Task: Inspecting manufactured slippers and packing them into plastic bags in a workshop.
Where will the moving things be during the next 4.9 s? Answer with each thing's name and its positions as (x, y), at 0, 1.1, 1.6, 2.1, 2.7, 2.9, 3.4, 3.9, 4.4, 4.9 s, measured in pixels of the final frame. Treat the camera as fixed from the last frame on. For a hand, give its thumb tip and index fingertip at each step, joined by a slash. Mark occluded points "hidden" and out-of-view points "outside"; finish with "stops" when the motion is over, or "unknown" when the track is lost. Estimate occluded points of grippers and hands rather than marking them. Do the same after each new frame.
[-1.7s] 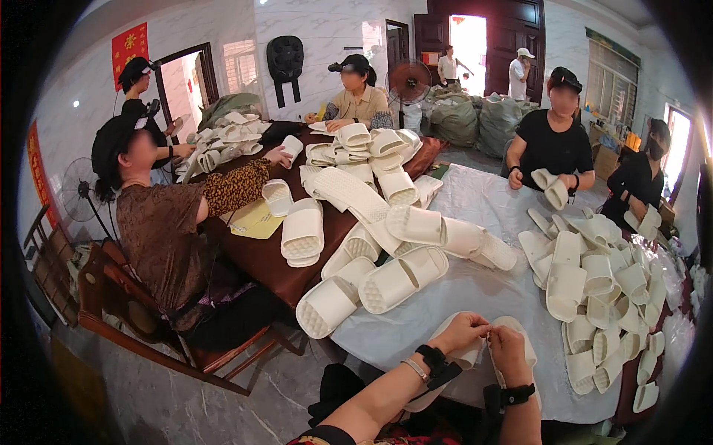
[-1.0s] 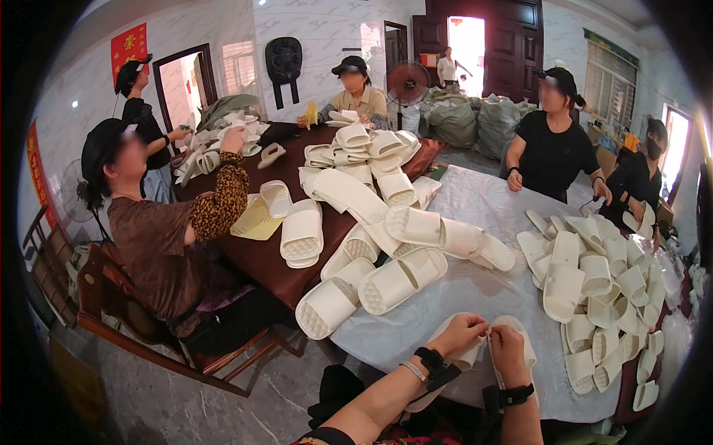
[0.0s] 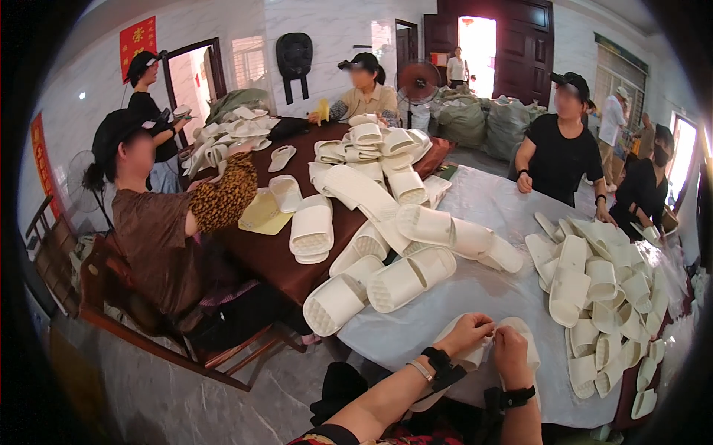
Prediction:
pair of cream slippers: (490, 360) (491, 357) (494, 359) (505, 355) (505, 355) (505, 355) (498, 343) (497, 342) (508, 342) (626, 356)
left hand: (493, 325)/(494, 326) (491, 327)/(493, 323) (491, 321)/(492, 319) (444, 298)/(446, 297) (428, 321)/(427, 322) (429, 322)/(427, 321) (441, 342)/(444, 327) (435, 340)/(439, 326) (432, 337)/(435, 330) (431, 334)/(431, 330)
right hand: (500, 333)/(498, 334) (495, 337)/(496, 335) (498, 336)/(499, 336) (529, 301)/(531, 302) (526, 279)/(528, 279) (526, 308)/(530, 309) (480, 361)/(499, 339) (480, 344)/(490, 337) (491, 328)/(495, 325) (595, 376)/(600, 364)

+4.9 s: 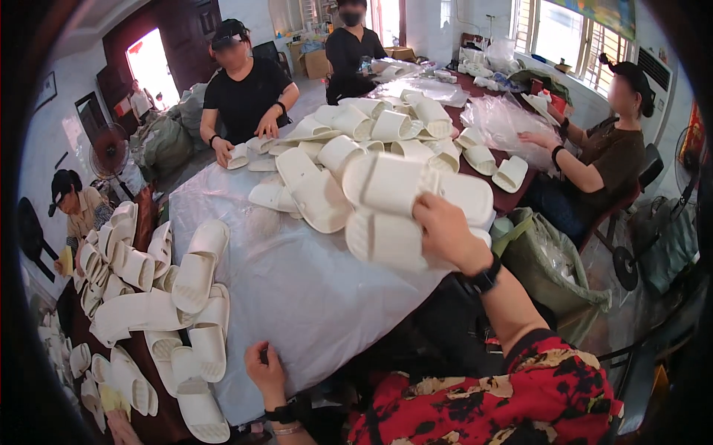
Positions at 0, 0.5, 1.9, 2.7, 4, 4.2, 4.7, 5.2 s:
pair of cream slippers: (410, 209) (413, 99) hidden hidden hidden hidden hidden hidden
cream slide slipper: (211, 320) (211, 320) (220, 321) (294, 313) (279, 350) (277, 346) (243, 354) (264, 351)
cream slide slipper: (208, 348) (208, 348) (224, 340) (315, 337) (314, 373) (315, 370) (313, 369) (309, 309)
left hand: (269, 350)/(265, 347) (272, 352)/(269, 349) (240, 343)/(204, 334) (297, 353)/(286, 345) (266, 372)/(282, 350) (265, 370)/(280, 347) (227, 367)/(249, 338) (239, 356)/(252, 336)
right hand: (420, 228)/(412, 218) (466, 105)/(465, 91) (336, 335)/(341, 332) (331, 331)/(322, 303) (299, 375)/(312, 366) (296, 376)/(309, 366) (336, 382)/(341, 361) (337, 333)/(331, 327)

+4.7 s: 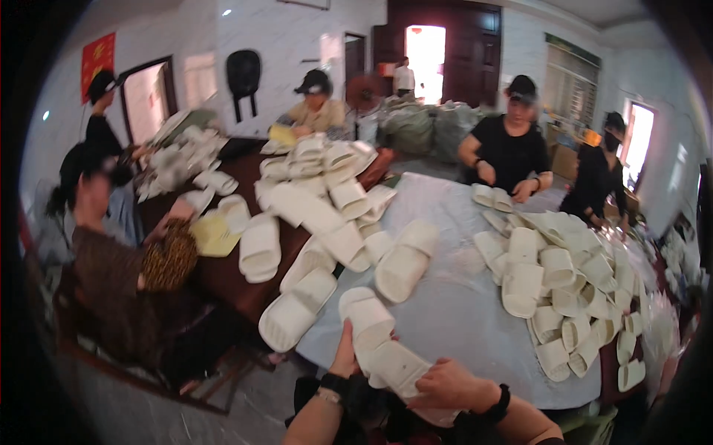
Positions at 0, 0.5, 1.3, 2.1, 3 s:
cream slide slipper: (369, 325) (384, 337) (396, 348) (417, 353) (417, 357)
cream slide slipper: (410, 380) (447, 343) (445, 345) (455, 356) (469, 356)
left hand: (345, 319)/(383, 320) (362, 322)/(384, 320) (383, 329)/(387, 322) (409, 348)/(405, 323) (412, 354)/(406, 329)
right hand: (412, 402)/(430, 393) (442, 375)/(443, 367) (422, 393)/(425, 377) (443, 394)/(449, 378) (517, 352)/(520, 352)

